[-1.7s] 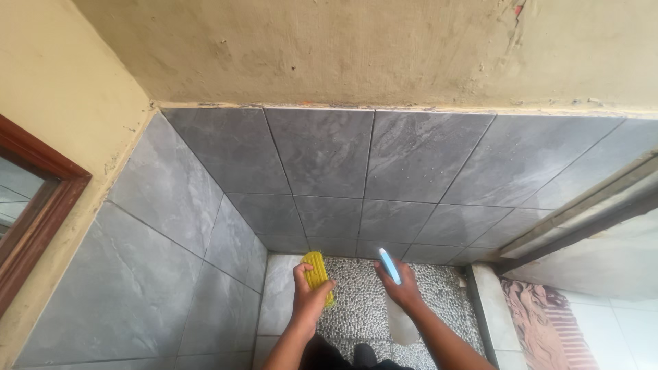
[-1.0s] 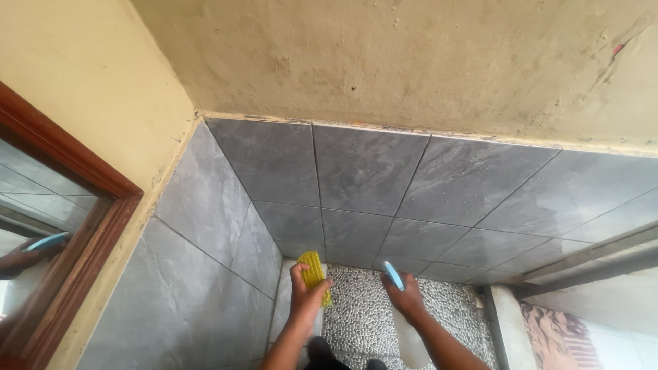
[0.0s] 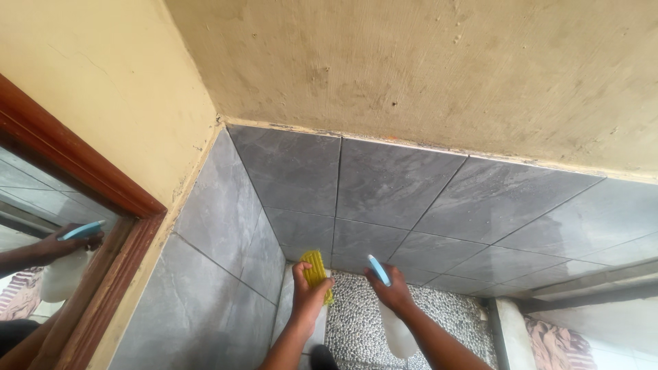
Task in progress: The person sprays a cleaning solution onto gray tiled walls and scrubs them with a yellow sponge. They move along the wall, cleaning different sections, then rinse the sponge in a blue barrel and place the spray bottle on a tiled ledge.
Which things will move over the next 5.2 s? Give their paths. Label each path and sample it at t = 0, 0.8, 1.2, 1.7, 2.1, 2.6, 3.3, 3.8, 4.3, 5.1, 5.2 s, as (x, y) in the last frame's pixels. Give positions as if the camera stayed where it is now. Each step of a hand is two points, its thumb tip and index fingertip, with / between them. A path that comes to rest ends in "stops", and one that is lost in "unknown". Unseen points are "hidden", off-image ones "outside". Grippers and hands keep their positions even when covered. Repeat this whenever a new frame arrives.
yellow scrubbing sponge: (317, 274) (300, 264) (289, 264) (286, 269) (297, 295) (309, 302) (315, 313) (322, 304) (316, 298) (343, 310) (350, 316)
translucent spray bottle with blue nozzle: (392, 308) (374, 299) (364, 295) (363, 295) (372, 311) (367, 306) (345, 305) (345, 287) (349, 288) (391, 327) (398, 339)
left hand: (331, 279)/(312, 266) (315, 269)/(297, 256) (303, 267)/(285, 257) (300, 272)/(281, 263) (312, 300)/(292, 289) (322, 310)/(306, 296) (324, 325)/(314, 306) (331, 315)/(319, 298) (325, 307)/(313, 292) (349, 323)/(343, 302) (356, 328)/(349, 307)
right hand: (367, 270)/(371, 273) (345, 263)/(351, 268) (332, 265)/(339, 265) (332, 263)/(337, 265) (349, 278)/(352, 281) (360, 275)/(361, 286) (347, 279)/(347, 288) (345, 267)/(344, 274) (352, 269)/(350, 277) (406, 309)/(400, 314) (414, 315)/(407, 325)

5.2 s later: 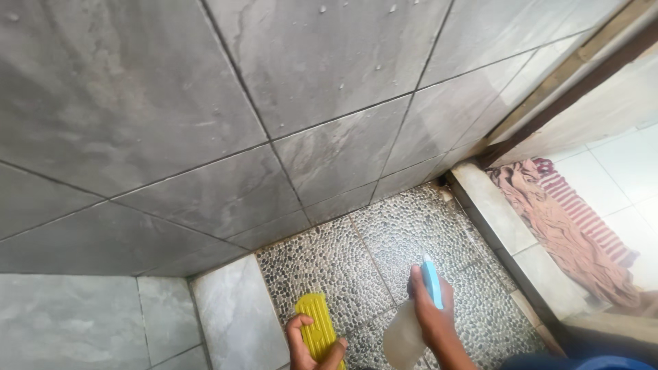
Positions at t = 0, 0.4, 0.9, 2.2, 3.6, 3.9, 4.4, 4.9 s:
yellow scrubbing sponge: (320, 329) (359, 333) (374, 334) outside outside outside (229, 360) (222, 338)
translucent spray bottle with blue nozzle: (411, 319) (463, 334) (476, 346) outside (142, 313) (157, 322) (235, 284) (223, 284)
left hand: (340, 341)/(311, 316) (375, 350)/(354, 318) (390, 353)/(369, 318) outside outside/(61, 358) outside outside outside
right hand: (413, 266)/(410, 287) (477, 283)/(467, 302) (483, 293)/(475, 310) (295, 331)/(306, 348) (97, 285)/(124, 300) (103, 305)/(130, 306) (181, 263)/(203, 266) (165, 261)/(192, 270)

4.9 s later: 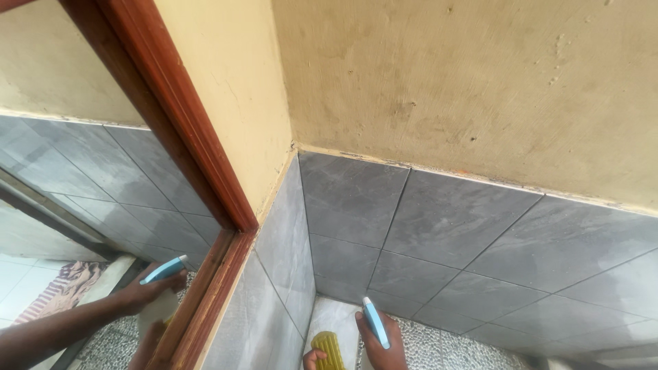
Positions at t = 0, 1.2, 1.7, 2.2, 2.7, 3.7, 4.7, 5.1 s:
yellow scrubbing sponge: (328, 353) (244, 331) (224, 311) (248, 283) (253, 261) (223, 229) stops
translucent spray bottle with blue nozzle: (375, 337) (285, 324) (286, 313) (309, 275) (302, 245) (275, 201) (282, 181) (284, 180)
left hand: (152, 297)/(141, 269) (263, 343)/(239, 322) (246, 316)/(215, 300) (270, 285)/(239, 274) (272, 266)/(247, 258) (244, 227)/(212, 227) (246, 220)/(217, 228) (247, 219)/(218, 228)
right hand: (358, 315)/(361, 322) (263, 301)/(270, 311) (255, 271)/(267, 286) (279, 237)/(289, 254) (277, 210)/(287, 226) (242, 174)/(248, 187) (248, 159)/(258, 172) (253, 162)/(263, 171)

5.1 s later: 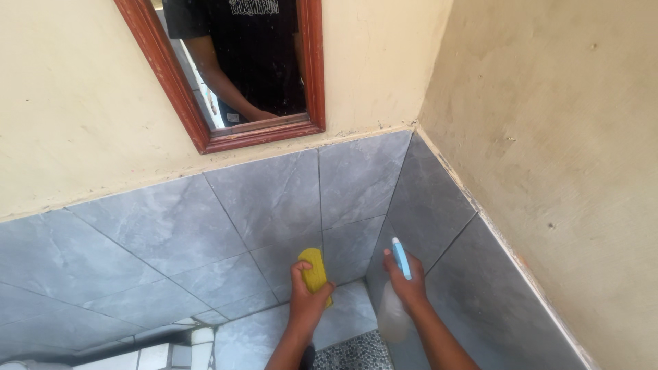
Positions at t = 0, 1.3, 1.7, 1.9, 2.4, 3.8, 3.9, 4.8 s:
yellow scrubbing sponge: (315, 273) (313, 275) (311, 276) (313, 276) (311, 277) (302, 282) stops
translucent spray bottle with blue nozzle: (395, 293) (383, 304) (394, 306) (386, 305) (381, 306) (379, 309) stops
left hand: (331, 284)/(311, 267) (329, 285)/(309, 269) (327, 286)/(308, 269) (330, 286)/(310, 270) (328, 287)/(308, 270) (319, 292)/(299, 275) (318, 291)/(298, 275) (314, 294)/(293, 278)
right hand: (387, 252)/(388, 267) (369, 263)/(371, 278) (384, 262)/(388, 278) (376, 265)/(377, 276) (369, 265)/(371, 281) (364, 271)/(368, 285) stops

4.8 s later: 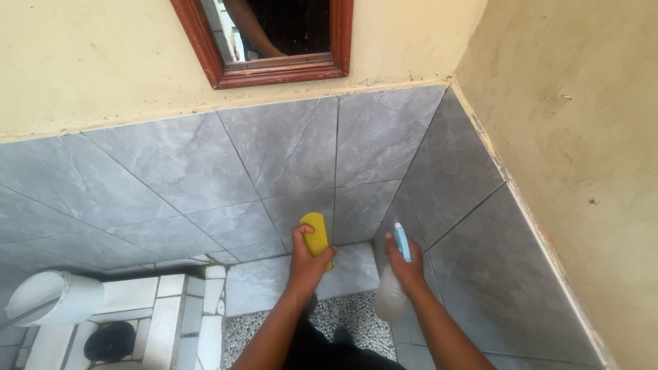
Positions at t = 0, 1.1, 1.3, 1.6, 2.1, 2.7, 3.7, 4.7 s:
yellow scrubbing sponge: (317, 237) (307, 234) (307, 234) (307, 235) (305, 233) (305, 234) (303, 231) (296, 232)
translucent spray bottle with blue nozzle: (393, 275) (403, 281) (402, 283) (403, 283) (399, 282) (401, 286) (392, 279) (379, 275)
left hand: (333, 250)/(313, 230) (324, 245)/(304, 226) (323, 246)/(303, 226) (323, 246)/(304, 227) (321, 245)/(302, 226) (320, 245)/(302, 226) (318, 243)/(300, 223) (311, 243)/(293, 224)
right hand: (388, 235)/(387, 248) (399, 240)/(399, 254) (396, 243)/(396, 256) (395, 240)/(395, 255) (395, 242)/(394, 255) (395, 245)/(395, 259) (389, 245)/(388, 254) (369, 242)/(370, 252)

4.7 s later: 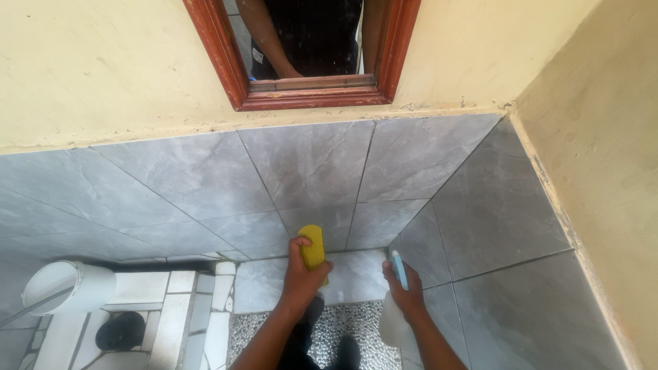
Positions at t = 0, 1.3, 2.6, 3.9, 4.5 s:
yellow scrubbing sponge: (313, 251) (311, 250) (301, 253) (194, 239) (159, 242)
translucent spray bottle with blue nozzle: (395, 300) (384, 262) (380, 260) (267, 237) (227, 242)
left hand: (328, 265)/(310, 242) (327, 260)/(306, 241) (319, 263)/(296, 246) (211, 246)/(190, 231) (177, 249)/(156, 233)
right hand: (387, 264)/(386, 274) (371, 226)/(373, 238) (370, 219)/(375, 234) (253, 198)/(262, 211) (211, 199)/(225, 217)

